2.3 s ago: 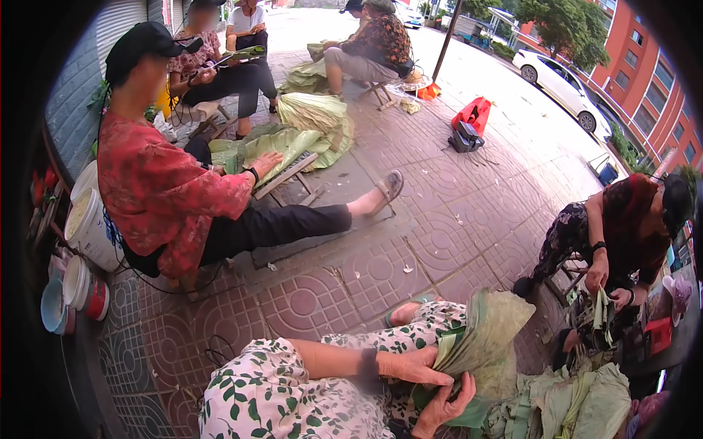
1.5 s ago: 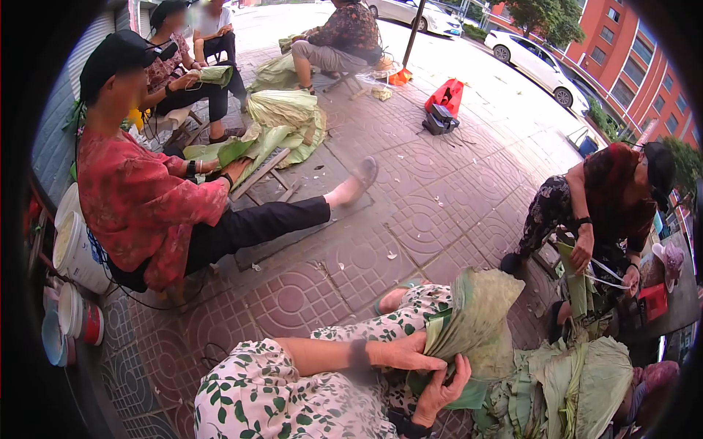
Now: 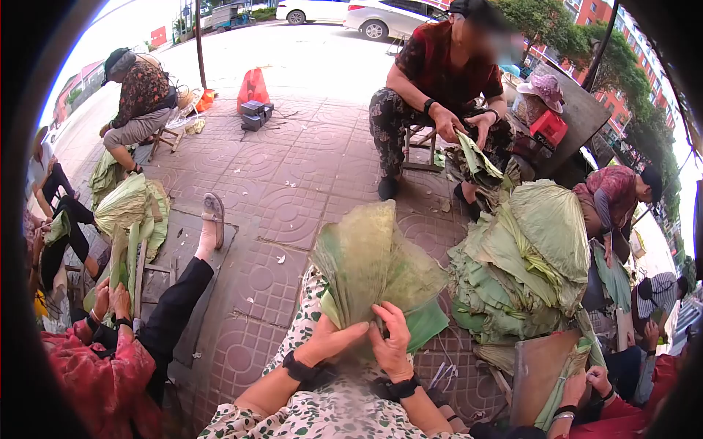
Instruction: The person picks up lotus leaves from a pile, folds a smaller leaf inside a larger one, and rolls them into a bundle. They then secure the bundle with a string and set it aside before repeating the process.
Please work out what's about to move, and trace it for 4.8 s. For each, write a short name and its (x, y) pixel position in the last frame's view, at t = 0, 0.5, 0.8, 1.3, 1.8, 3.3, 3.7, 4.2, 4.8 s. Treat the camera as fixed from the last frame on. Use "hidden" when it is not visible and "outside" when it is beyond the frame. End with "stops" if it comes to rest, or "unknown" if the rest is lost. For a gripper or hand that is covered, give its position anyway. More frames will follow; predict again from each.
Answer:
bunch of folded lotus leaves: (371, 269) (376, 270) (384, 272) (389, 277) (390, 276) (364, 275) (364, 273) stops

